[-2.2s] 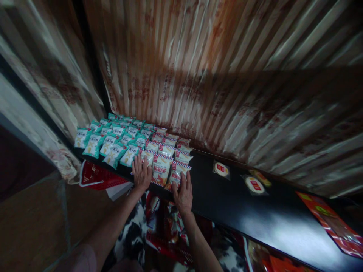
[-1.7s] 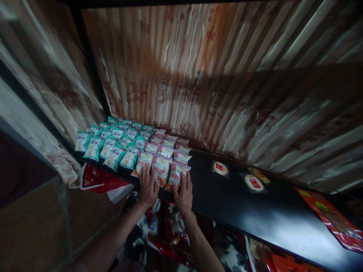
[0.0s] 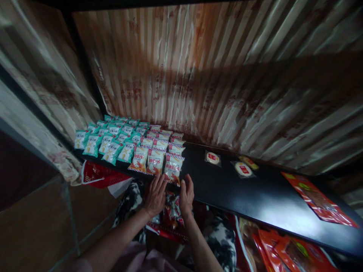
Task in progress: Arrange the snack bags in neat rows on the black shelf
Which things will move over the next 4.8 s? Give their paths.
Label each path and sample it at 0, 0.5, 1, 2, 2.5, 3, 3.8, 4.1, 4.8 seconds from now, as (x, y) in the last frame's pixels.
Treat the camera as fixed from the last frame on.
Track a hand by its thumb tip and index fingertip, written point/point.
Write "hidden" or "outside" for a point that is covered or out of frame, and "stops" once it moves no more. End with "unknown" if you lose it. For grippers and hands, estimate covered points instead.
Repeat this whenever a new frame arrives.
white and orange snack bag with striped edges: hidden hidden (170, 212) (167, 214) (167, 215) (171, 214) (179, 221) (178, 224) (174, 215)
left hand: (163, 193)/(168, 181) (162, 214)/(169, 205) (161, 219)/(161, 209) (163, 207)/(163, 207) (161, 207)/(163, 207) (163, 204)/(163, 206) (169, 221)/(172, 215) (170, 227)/(178, 215) (176, 213)/(174, 206)
right hand: (184, 182)/(187, 175) (184, 199)/(178, 199) (177, 215)/(176, 210) unknown

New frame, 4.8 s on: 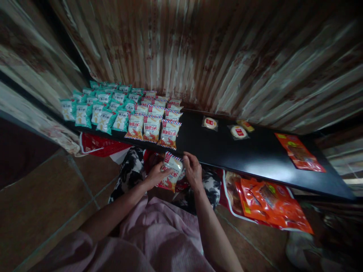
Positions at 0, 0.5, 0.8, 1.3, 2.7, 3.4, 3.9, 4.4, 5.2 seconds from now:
white and orange snack bag with striped edges: (171, 172) (167, 161) (166, 158) (166, 157) (176, 158) (173, 157) (178, 161) (173, 162) (175, 162)
left hand: (173, 170)/(171, 165) (168, 156)/(166, 153) (165, 153)/(164, 151) (164, 152)/(163, 151) (168, 152)/(169, 151) (175, 151)/(173, 146) (180, 155)/(177, 151) (172, 155)/(172, 152) (176, 154)/(175, 151)
right hand: (185, 157)/(183, 154) (173, 168)/(171, 161) (170, 169)/(173, 160) (167, 171)/(169, 162) (182, 174)/(180, 161) (184, 173)/(175, 165) (193, 172)/(184, 170) (182, 163)/(182, 155) (186, 156)/(182, 153)

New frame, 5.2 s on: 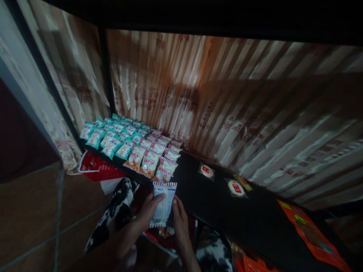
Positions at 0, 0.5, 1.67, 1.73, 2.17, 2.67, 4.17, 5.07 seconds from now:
white and orange snack bag with striped edges: (162, 204) (163, 207) (170, 203) (171, 205) (172, 202) (176, 196) (194, 191) (194, 190)
left hand: (164, 194)/(165, 191) (165, 198)/(165, 192) (173, 191)/(173, 190) (173, 192)/(174, 191) (176, 190)/(176, 190) (178, 186)/(177, 188) (184, 204)/(187, 193) (185, 200)/(189, 195)
right hand: (175, 200)/(172, 195) (172, 203)/(169, 200) (181, 197)/(177, 196) (182, 196)/(176, 197) (184, 192)/(179, 194) (181, 206)/(180, 200) (193, 198)/(194, 196) (193, 196)/(194, 194)

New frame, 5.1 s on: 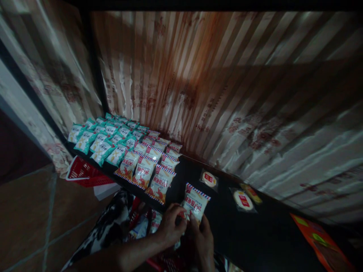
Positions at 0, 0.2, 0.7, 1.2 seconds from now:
white and orange snack bag with striped edges: (194, 206) (192, 203) (190, 192) (189, 182)
left hand: (183, 220)/(188, 213) (182, 215)/(186, 208) (180, 219)/(184, 200) (179, 208)/(182, 191)
right hand: (193, 215)/(194, 209) (189, 212)/(191, 206) (188, 200)/(190, 198) (188, 189)/(193, 186)

